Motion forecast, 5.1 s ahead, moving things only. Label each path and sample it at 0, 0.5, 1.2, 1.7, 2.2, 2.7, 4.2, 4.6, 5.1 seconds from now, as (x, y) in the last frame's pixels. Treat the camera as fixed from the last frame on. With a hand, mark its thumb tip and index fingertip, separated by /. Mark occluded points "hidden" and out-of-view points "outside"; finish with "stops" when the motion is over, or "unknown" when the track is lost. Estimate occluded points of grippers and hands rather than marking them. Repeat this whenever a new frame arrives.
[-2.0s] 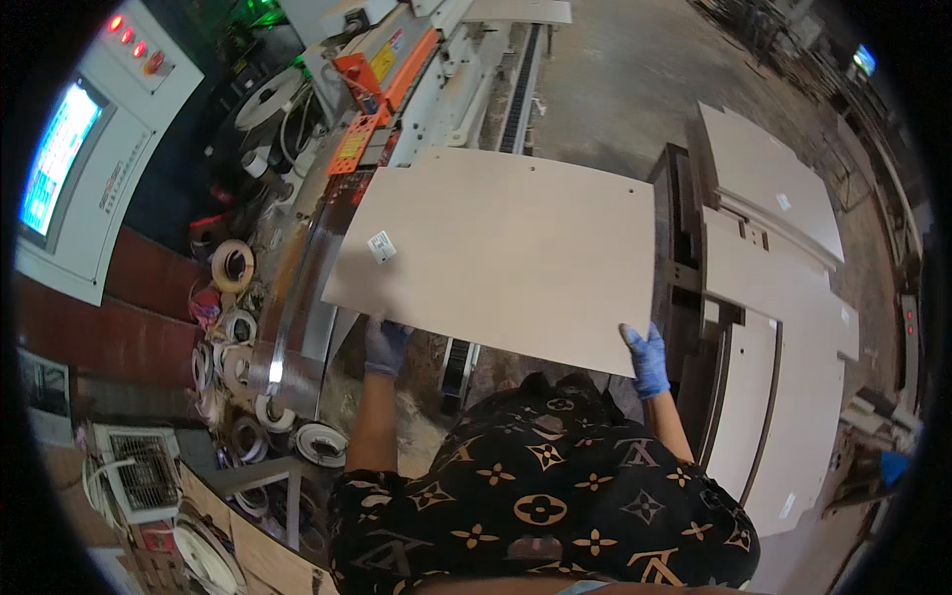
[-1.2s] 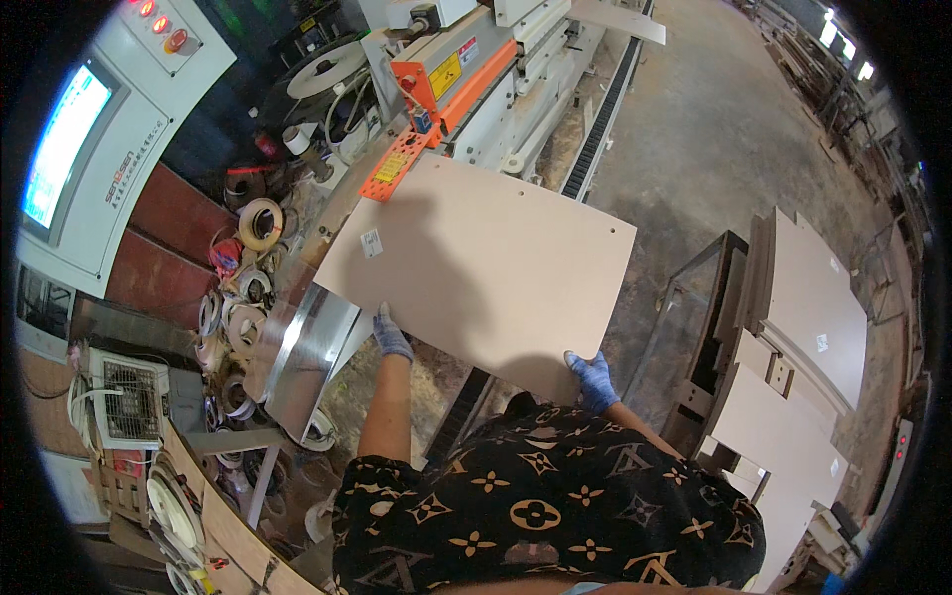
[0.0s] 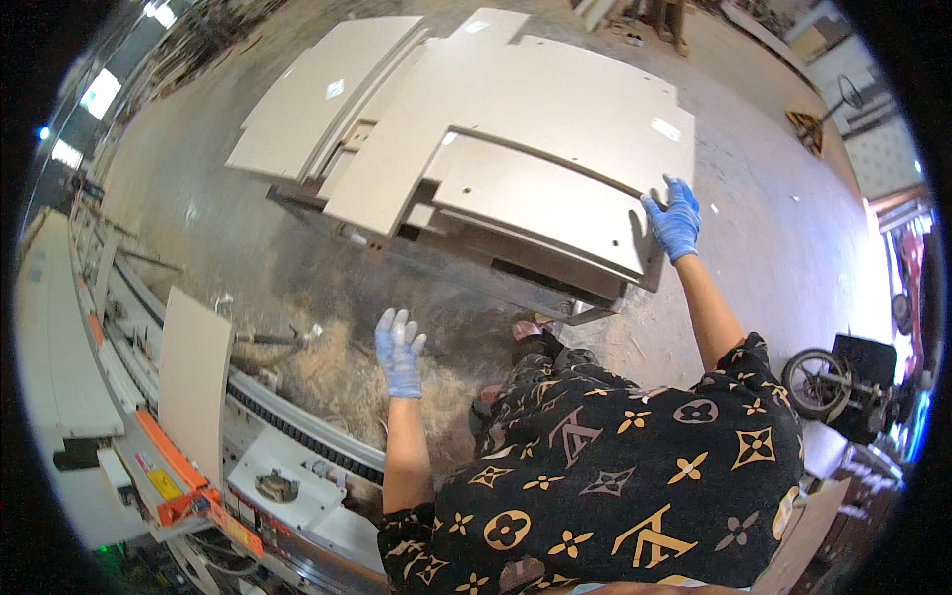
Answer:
beige rectangular panel with label: (573, 112) (579, 116) (597, 238) (374, 380) (315, 473) (278, 469) (144, 384) stops
large beige panel with corner holes: (535, 201) (535, 201) (535, 201) (535, 201) (535, 201) (535, 201) (598, 175) (627, 199) (460, 397)
left hand: (396, 326)/(389, 313) (464, 241)/(450, 232) (549, 290)/(543, 283) (395, 480)/(384, 462) (350, 518)/(348, 506) (313, 516)/(311, 504) (502, 303)/(482, 285) (571, 294)/(564, 286) (488, 522)/(476, 502)
right hand: (644, 198)/(665, 176) (690, 170)/(680, 174) (718, 318)/(694, 290) (524, 329)/(486, 311) (370, 415)/(362, 404) (322, 418)/(324, 417) (689, 286)/(692, 270) (707, 240)/(701, 242) (612, 302)/(601, 287)

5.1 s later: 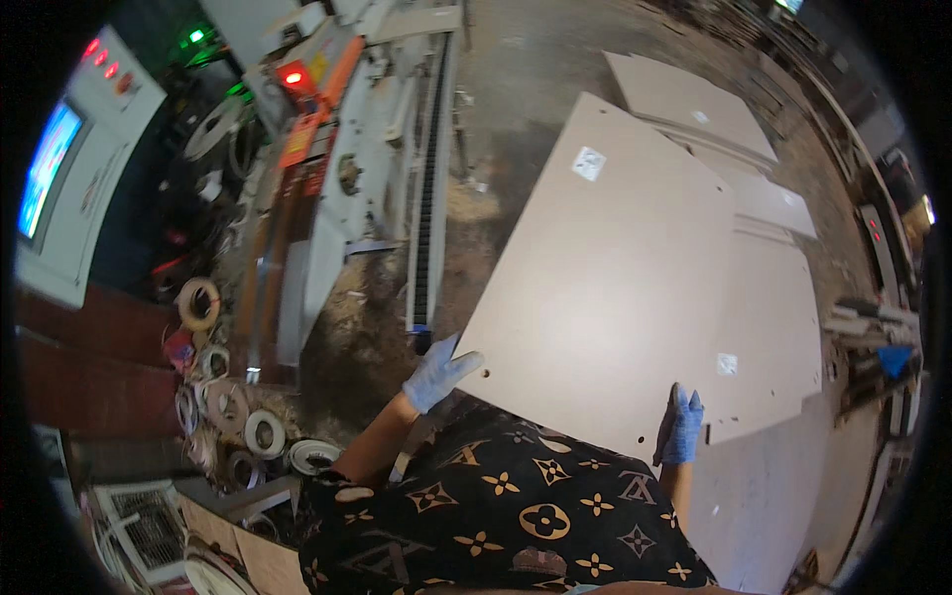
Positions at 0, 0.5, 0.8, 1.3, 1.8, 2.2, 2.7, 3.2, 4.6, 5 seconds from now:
large beige panel with corner holes: (610, 283) (342, 247) (314, 238) (304, 199) (329, 150) (409, 126) stops
large beige panel with many holes: (766, 327) (766, 327) (766, 327) (766, 327) (766, 327) (766, 327) (757, 342) (686, 424) (305, 288) (296, 256)
left hand: (480, 358)/(484, 346) (298, 360)/(310, 346) (339, 330)/(356, 314) (321, 306)/(340, 282) (328, 222)/(350, 208) (353, 265)/(361, 257) (486, 272)/(491, 258) (578, 354)/(587, 358) (297, 396)/(312, 369) (330, 353)/(348, 335)
right hand: (676, 388)/(679, 378) (457, 271)/(463, 266) (415, 285)/(443, 244) (396, 259)/(424, 219) (406, 200)/(418, 187) (629, 367)/(620, 365) (689, 395)/(681, 391) (675, 507)/(667, 498) (478, 240)/(485, 235) (441, 253)/(461, 227)

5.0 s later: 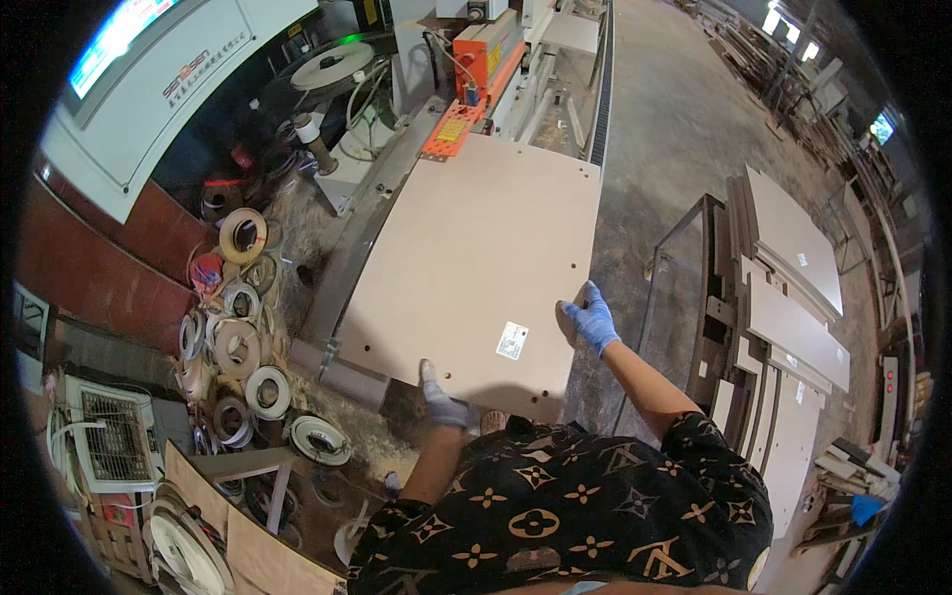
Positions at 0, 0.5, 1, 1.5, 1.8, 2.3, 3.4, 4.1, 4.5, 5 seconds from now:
large beige panel with many holes: (473, 268) (480, 241) (503, 185) (598, 46) stops
medium beige drilled panel: (796, 446) (796, 446) (796, 446) (788, 462) (790, 456) (770, 495) (741, 483) (625, 258) (585, 173) (604, 118)
left hand: (422, 363)/(442, 349) (420, 326)/(441, 311) (464, 244)/(465, 240) (496, 291)/(498, 278) (575, 335)/(568, 318) (677, 413)/(677, 396) (690, 448)/(688, 437) (495, 276)/(500, 266) (485, 232)/(489, 230) (493, 191)/(506, 184)
right hand: (563, 303)/(585, 283) (564, 268)/(582, 259) (597, 309)/(605, 293) (734, 517)/(741, 520) (742, 506)/(749, 508) (698, 548)/(710, 549) (699, 565)/(706, 553) (623, 301)/(610, 294) (591, 238)/(595, 229) (601, 195)/(594, 196)

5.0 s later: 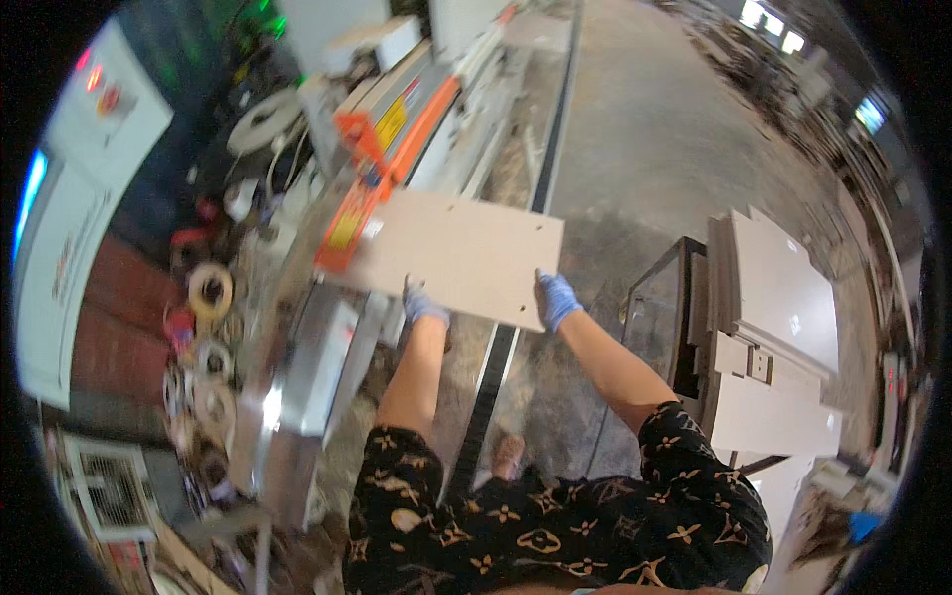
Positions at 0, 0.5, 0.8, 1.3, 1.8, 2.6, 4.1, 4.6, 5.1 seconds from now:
medium beige drilled panel: (446, 256) (812, 582) (812, 582) (812, 582) (812, 582) (812, 582) hidden hidden hidden
wide beige drilled panel: (751, 538) (751, 538) (751, 538) (735, 544) outside outside (475, 315) (579, 35) (579, 35)
long beige board: (773, 421) (773, 421) (773, 421) (773, 421) (773, 421) (773, 421) (773, 421) (773, 421) (756, 473)
narrow beige drilled strip: (773, 454) (773, 454) (773, 454) (763, 468) (761, 456) (764, 510) stops
left hand: (410, 271)/(426, 259) (480, 270)/(474, 261) (624, 420)/(626, 406) (687, 499)/(694, 478) (701, 483)/(695, 449) (675, 563)/(684, 545) (363, 356)/(380, 349) (385, 339)/(396, 329) (632, 464)/(633, 439)
right hand: (537, 269)/(529, 268) (628, 453)/(632, 442) (681, 575)/(701, 580) outside outside outside (533, 386)/(536, 379) (636, 473)/(637, 463) (729, 482)/(719, 482)

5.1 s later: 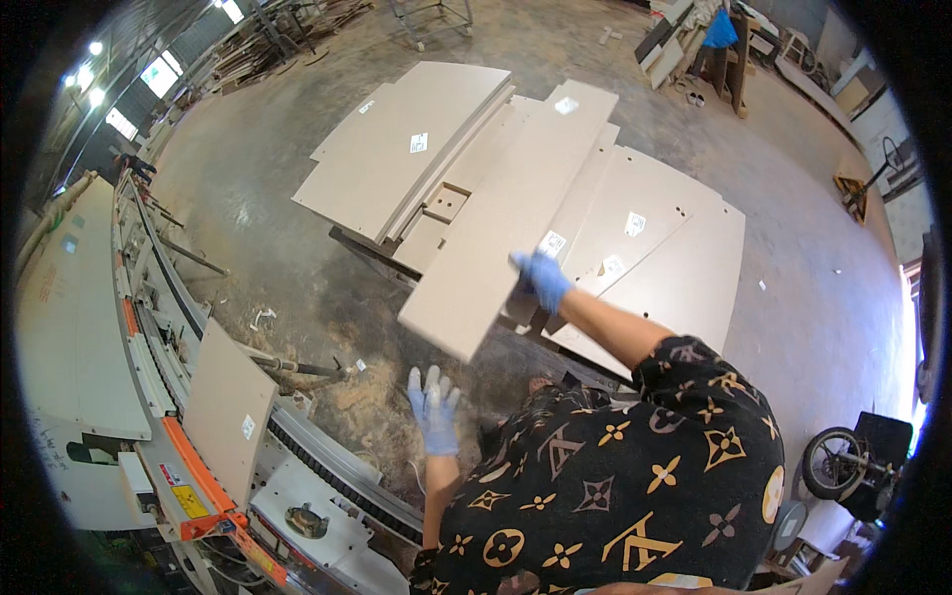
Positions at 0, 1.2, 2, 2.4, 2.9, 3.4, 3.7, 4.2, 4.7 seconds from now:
long beige board: (513, 216) outside (330, 590) (307, 577) (279, 557) (221, 494) (221, 494) hidden hidden
narrow beige drilled strip: (582, 193) (582, 193) (582, 193) (582, 193) (582, 193) (480, 156) (445, 241) (376, 347) (400, 375)
left hand: (428, 385)/(415, 370) outside outside outside (363, 584)/outside (347, 473)/(329, 474) (414, 407)/(397, 388) (333, 393)/(330, 386) (344, 460)/(303, 454)
right hand: (510, 256)/(514, 263) (378, 572)/(377, 572) outside/(357, 580) (332, 575)/(314, 549) (349, 445)/(331, 424) (446, 213)/(449, 222) (414, 332)/(412, 337) (365, 260)/(366, 255) (402, 290)/(401, 281)

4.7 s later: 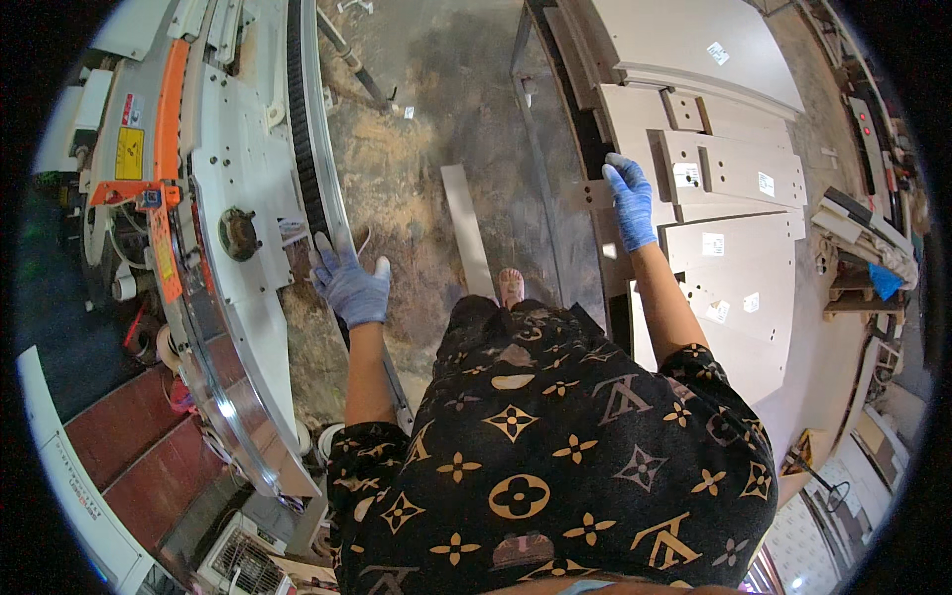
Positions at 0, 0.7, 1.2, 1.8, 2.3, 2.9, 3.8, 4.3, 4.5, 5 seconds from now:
narrow beige drilled strip: (467, 231) (467, 231) (467, 231) (467, 197) (461, 178) (448, 136) (324, 194) (234, 191) (217, 178) (296, 103)
left hand: (377, 259)/(336, 226) (484, 315)/(458, 293) (499, 328)/(484, 323) (494, 328)/(487, 311) (496, 333)/(489, 325) (478, 255)/(482, 255) (319, 183)/(323, 170) (242, 210)/(243, 213) (242, 206)/(243, 210) (228, 162)/(242, 153)
right hand: (604, 167)/(607, 156) (496, 257)/(508, 243) (515, 261)/(528, 247) (504, 250)/(523, 226) (502, 260)/(515, 235) (497, 213)/(481, 221) (556, 148)/(541, 146) (399, 110)/(404, 105) (397, 106)/(404, 105) (370, 65)/(380, 74)

